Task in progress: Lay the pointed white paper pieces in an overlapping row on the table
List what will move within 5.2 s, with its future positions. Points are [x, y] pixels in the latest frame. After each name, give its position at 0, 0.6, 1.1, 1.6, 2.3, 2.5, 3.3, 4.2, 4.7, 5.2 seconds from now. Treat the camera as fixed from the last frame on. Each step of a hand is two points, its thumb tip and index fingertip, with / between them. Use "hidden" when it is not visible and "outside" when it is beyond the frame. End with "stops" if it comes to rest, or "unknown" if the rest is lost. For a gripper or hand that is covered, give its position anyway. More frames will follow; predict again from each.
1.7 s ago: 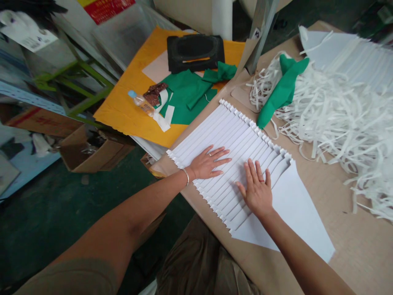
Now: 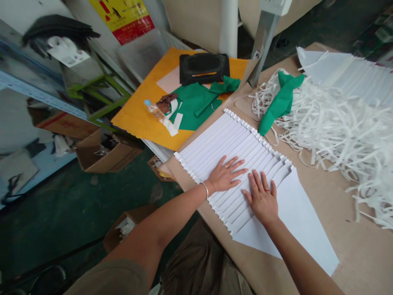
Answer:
stack of pointed white paper pieces: [249, 179] [245, 181] [230, 166] [225, 160] [222, 156] [224, 158] [224, 154] [224, 155] [233, 169] [237, 166]
left hand: [241, 182]/[249, 171] [211, 157]/[213, 148] [202, 153]/[207, 142] [198, 146]/[205, 137] [196, 134]/[200, 126] [201, 126]/[202, 119] [204, 125]/[204, 127] [188, 127]/[192, 124] [203, 155]/[210, 145] [210, 151]/[218, 144]
right hand: [246, 191]/[251, 175] [231, 181]/[234, 165] [207, 156]/[209, 142] [204, 151]/[206, 138] [199, 144]/[203, 132] [198, 140]/[203, 128] [197, 138]/[202, 127] [223, 149]/[230, 137] [253, 200]/[267, 189] [227, 177]/[234, 164]

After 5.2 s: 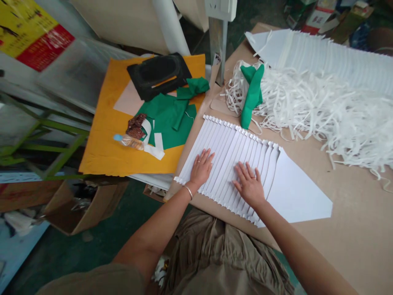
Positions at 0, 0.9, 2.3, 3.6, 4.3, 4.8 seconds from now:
stack of pointed white paper pieces: [243, 172] [242, 170] [236, 170] [323, 181] stops
left hand: [211, 165]/[215, 155] [213, 166]/[217, 157] [267, 194]/[276, 184] outside outside unknown
right hand: [235, 182]/[237, 168] [221, 181]/[221, 165] [281, 199]/[289, 184] outside outside unknown

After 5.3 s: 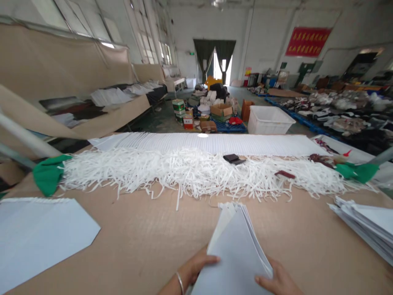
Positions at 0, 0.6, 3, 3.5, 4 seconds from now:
stack of pointed white paper pieces: [236, 256] [224, 275] [207, 278] [204, 277] [205, 275]
left hand: [221, 268]/[226, 257] outside/[200, 258] outside/[197, 265] outside/[198, 266] outside/[198, 271]
right hand: [258, 278]/[251, 264] outside/[244, 267] unknown

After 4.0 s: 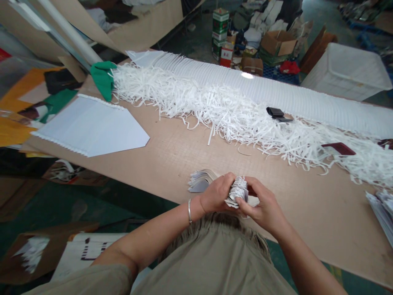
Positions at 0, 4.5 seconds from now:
stack of pointed white paper pieces: [227, 190] [206, 181]
left hand: [246, 210]/[238, 186] [193, 172]/[191, 167]
right hand: [237, 200]/[239, 182] [223, 187]/[220, 185]

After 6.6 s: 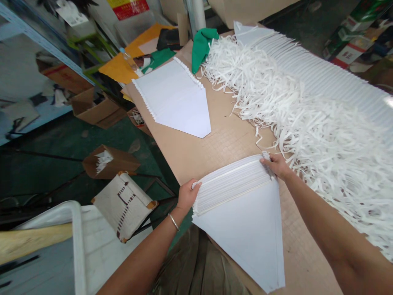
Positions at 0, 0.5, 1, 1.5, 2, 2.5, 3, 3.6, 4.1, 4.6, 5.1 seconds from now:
stack of pointed white paper pieces: [243, 215] [243, 213] [223, 181] [178, 117] [175, 116] [178, 118] [178, 118] [172, 115] [170, 113] [176, 116] [178, 118]
left hand: [203, 182]/[200, 186] [206, 211]/[206, 194] [187, 187]/[189, 174] [149, 127]/[154, 125] [144, 108]/[151, 112] [151, 111]/[152, 117] [150, 109]/[151, 115] [146, 106]/[149, 114] [159, 111]/[162, 104] [162, 114]/[164, 104] [165, 106]/[171, 99]
right hand: [261, 159]/[263, 160] [269, 187]/[265, 177] [248, 159]/[247, 152] [198, 98]/[201, 96] [195, 89]/[196, 93] [192, 91]/[195, 92] [191, 89]/[197, 90] [176, 109]/[173, 96] [159, 112]/[157, 96] [170, 124]/[168, 109] [167, 110]/[170, 99]

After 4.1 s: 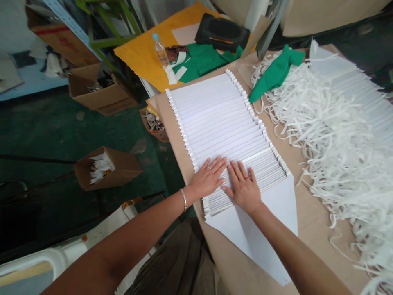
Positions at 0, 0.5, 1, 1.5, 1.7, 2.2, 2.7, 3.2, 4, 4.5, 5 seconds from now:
stack of pointed white paper pieces: [253, 205] [258, 209] [258, 208] [259, 207] [259, 208] [264, 213] [269, 219] [269, 221] [274, 231] stops
left hand: [222, 178]/[227, 164] [225, 182]/[229, 165] [230, 167]/[239, 157] [228, 166]/[238, 157] [228, 166]/[239, 157] [237, 182]/[250, 173] [240, 187]/[252, 177] [239, 183]/[252, 178] [241, 193]/[255, 188] [242, 198]/[255, 192] [248, 203]/[262, 196]
right hand: [227, 185]/[232, 163] [239, 207]/[242, 187] [232, 175]/[239, 158] [232, 179]/[240, 161] unknown

